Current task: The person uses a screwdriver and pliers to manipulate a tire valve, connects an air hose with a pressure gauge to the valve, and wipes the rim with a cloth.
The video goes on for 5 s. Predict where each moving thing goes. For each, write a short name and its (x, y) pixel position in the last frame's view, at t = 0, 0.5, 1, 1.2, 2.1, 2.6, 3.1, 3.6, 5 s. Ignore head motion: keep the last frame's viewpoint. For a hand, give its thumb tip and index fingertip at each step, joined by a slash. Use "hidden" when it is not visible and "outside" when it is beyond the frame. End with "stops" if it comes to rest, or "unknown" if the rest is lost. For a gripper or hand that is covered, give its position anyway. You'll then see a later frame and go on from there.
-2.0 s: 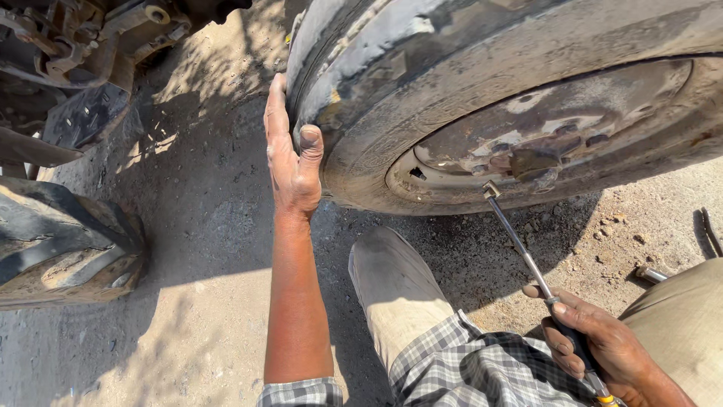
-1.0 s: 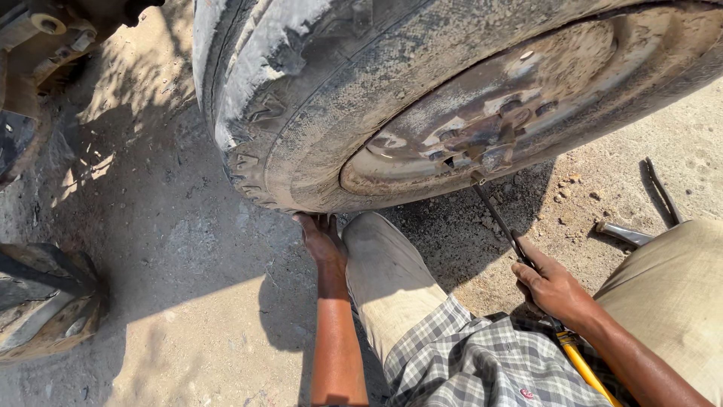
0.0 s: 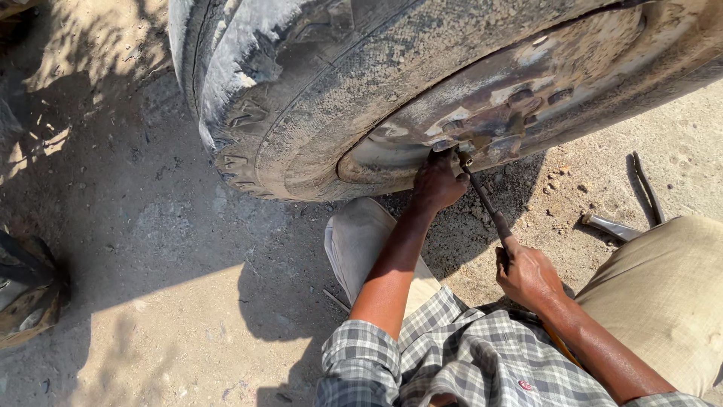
air chuck with yellow hose: (512, 249) (503, 251) (483, 249) (487, 257) (478, 262) (482, 261) (479, 263) (481, 252) (478, 256)
left hand: (469, 177)/(451, 145) (462, 174)/(451, 166) (453, 196)/(445, 189) (452, 178)/(442, 178) (445, 184)/(435, 176) (445, 186)/(435, 181) (440, 181)/(428, 172) (453, 183)/(448, 178) (445, 180)/(436, 172)
right hand: (506, 262)/(506, 225) (498, 262)/(501, 223) (475, 271)/(484, 234) (469, 262)/(484, 230) (468, 266)/(474, 242) (471, 263)/(481, 230) (468, 263)/(466, 258) (472, 261)/(477, 242) (467, 261)/(471, 241)

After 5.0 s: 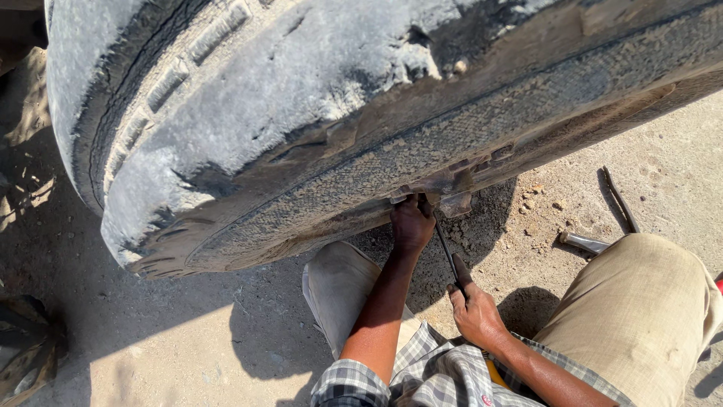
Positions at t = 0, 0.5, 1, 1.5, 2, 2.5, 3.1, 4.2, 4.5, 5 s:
left hand: (425, 202)/(416, 193) (426, 202)/(415, 193) (428, 201)/(419, 196) (433, 195)/(430, 190) (441, 195)/(433, 192) (440, 189)/(432, 185) stops
right hand: (454, 290)/(457, 265) (454, 290)/(455, 278) (452, 288)/(458, 259) (454, 292)/(462, 260) (453, 290)/(463, 257) (454, 285)/(464, 253) stops

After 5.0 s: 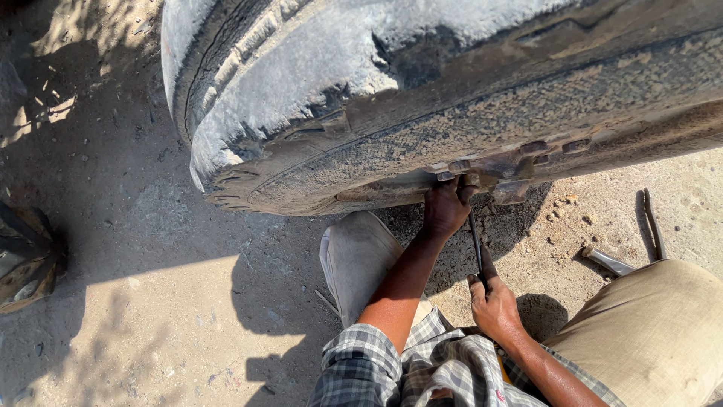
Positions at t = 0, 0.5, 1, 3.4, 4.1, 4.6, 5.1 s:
air chuck with yellow hose: (487, 271) (487, 269) (483, 268) (497, 290) (494, 299) (501, 308) (524, 319)
left hand: (474, 184)/(465, 180) (471, 182)/(465, 178) (468, 183)/(460, 179) (453, 183)/(451, 154) (459, 191)/(452, 166) (474, 191)/(454, 172) (480, 183)/(472, 184)

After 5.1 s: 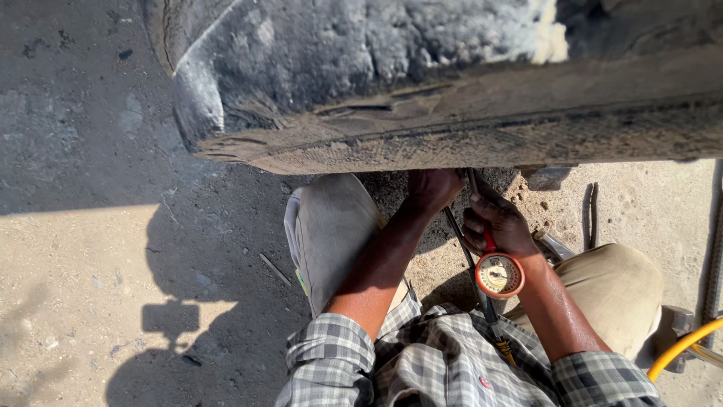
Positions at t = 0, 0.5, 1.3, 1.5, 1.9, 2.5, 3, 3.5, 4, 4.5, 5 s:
air chuck with yellow hose: (486, 303) (484, 284) (468, 264) (457, 266) (487, 277) (545, 288) (477, 187) (550, 219) outside outside outside
red dial pressure gauge: (490, 243) (485, 229) (716, 325) outside outside outside outside outside (661, 389) (640, 385) (613, 373)
left hand: (464, 168)/(455, 169) (456, 156)/(454, 134) (472, 178)/(463, 162) (460, 208)/(446, 197) (486, 270)/(494, 250) (552, 291)/(549, 273) (497, 181)/(484, 187) (573, 228)/(543, 220) outside outside outside
right hand: (475, 199)/(465, 175) (466, 186)/(456, 158) outside/(703, 271) outside outside unknown

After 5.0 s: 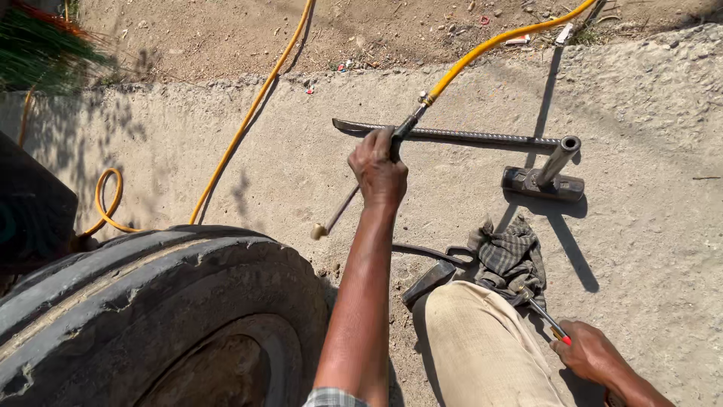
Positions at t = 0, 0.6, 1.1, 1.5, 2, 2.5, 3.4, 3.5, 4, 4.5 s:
red dial pressure gauge: (571, 344) (512, 291) (455, 324) (486, 273) (459, 259) (454, 239) (413, 290) (407, 296) (485, 245) (411, 303)
small orange-handled screwdriver: hidden (488, 253) (371, 347) (349, 392) (380, 406) (384, 378) (415, 300) hidden hidden hidden
short steel chisel tube: (428, 283) (428, 283) (428, 283) (428, 283) (428, 283) (390, 253) (341, 328) (311, 357) (330, 380) (337, 361)
thin metal lever with loop handle: (435, 254) (435, 254) (435, 254) (435, 254) (435, 254) (393, 237) (347, 306) (331, 337) (344, 367) (333, 318)
gray checkered cloth: (508, 258) (508, 258) (508, 258) (508, 258) (508, 258) (508, 258) (508, 258) (508, 258) (475, 229) (400, 285)
left hand: (395, 150)/(391, 137) (384, 292)/(407, 269) (361, 346)/(375, 336) (356, 385)/(357, 386) (376, 399)/(384, 400) (364, 374)/(373, 372) (351, 321)/(372, 305) (369, 317)/(380, 304) (376, 356)/(383, 348) (383, 329)/(386, 308)
right hand: (551, 337)/(560, 334) (476, 287)/(478, 276) (426, 317)/(431, 295) (474, 279)/(475, 265) (436, 261)/(439, 256) (432, 241)/(430, 227) (403, 307)/(411, 296) (390, 315)/(397, 305) (470, 253)/(482, 219) (396, 323)/(407, 322)

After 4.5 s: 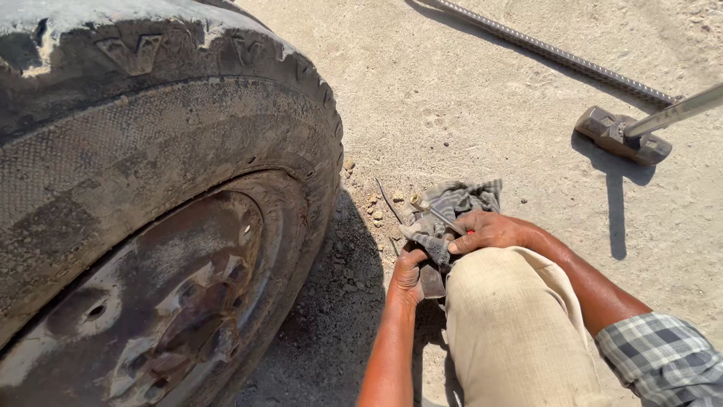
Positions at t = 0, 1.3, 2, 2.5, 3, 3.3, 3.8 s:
red dial pressure gauge: (471, 236) hidden hidden (552, 70) (472, 232) (459, 258) (675, 111)
short steel chisel tube: (429, 277) hidden hidden (403, 303) (411, 221) (405, 230) hidden
thin metal lever with loop handle: (404, 226) (392, 326) (384, 326) (389, 294) (396, 205) (390, 218) (387, 268)
gray checkered cloth: (450, 215) (436, 326) (435, 315) (441, 279) (441, 273) (437, 213) (439, 273)
long ribbed steel pry bar: (554, 52) (554, 52) (554, 52) (469, 36) (364, 179) (385, 196) (392, 246)
left hand: (432, 255)/(436, 234) (416, 331)/(422, 309) (412, 336)/(420, 317) (402, 283)/(409, 273) (416, 199)/(423, 200) (424, 224)/(425, 219) (411, 283)/(411, 274)

